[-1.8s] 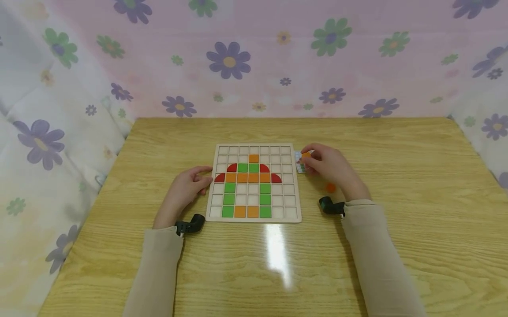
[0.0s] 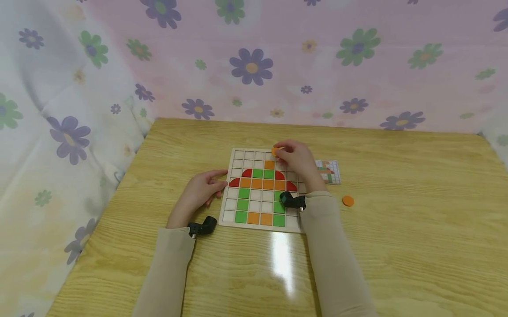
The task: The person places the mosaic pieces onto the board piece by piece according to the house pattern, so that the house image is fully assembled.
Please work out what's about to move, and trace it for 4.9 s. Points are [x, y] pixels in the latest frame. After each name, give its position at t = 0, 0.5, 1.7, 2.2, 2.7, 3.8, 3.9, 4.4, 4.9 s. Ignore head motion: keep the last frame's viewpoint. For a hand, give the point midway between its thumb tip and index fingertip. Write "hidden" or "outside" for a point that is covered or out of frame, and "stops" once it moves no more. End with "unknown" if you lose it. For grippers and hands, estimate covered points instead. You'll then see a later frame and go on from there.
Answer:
right hand: [280, 148] [277, 151] [275, 148] [268, 160] [279, 169] [311, 181] [316, 184] [339, 193] [351, 198]

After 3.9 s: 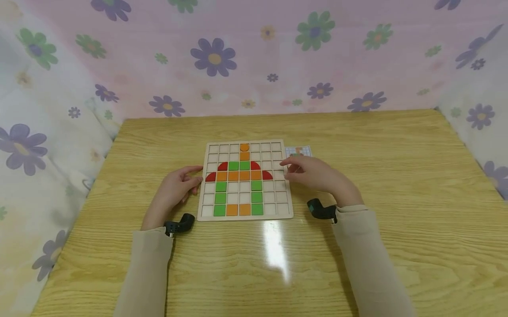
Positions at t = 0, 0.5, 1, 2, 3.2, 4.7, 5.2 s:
round orange mosaic piece: hidden hidden [320, 182] [322, 179] [302, 168] [275, 159] [267, 157]
right hand: [287, 171] [311, 177] [322, 181] [326, 181] [303, 170] [278, 158] [270, 156]

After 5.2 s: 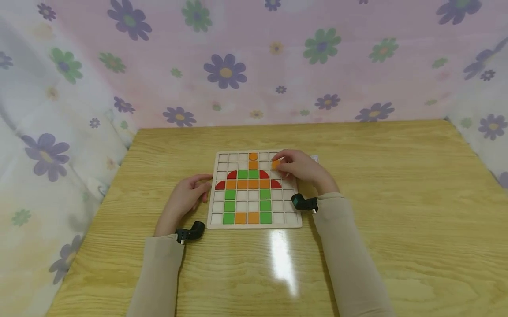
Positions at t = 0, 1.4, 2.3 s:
round orange mosaic piece: [275, 165] [264, 156] [263, 155]
right hand: [278, 164] [267, 156] [267, 154]

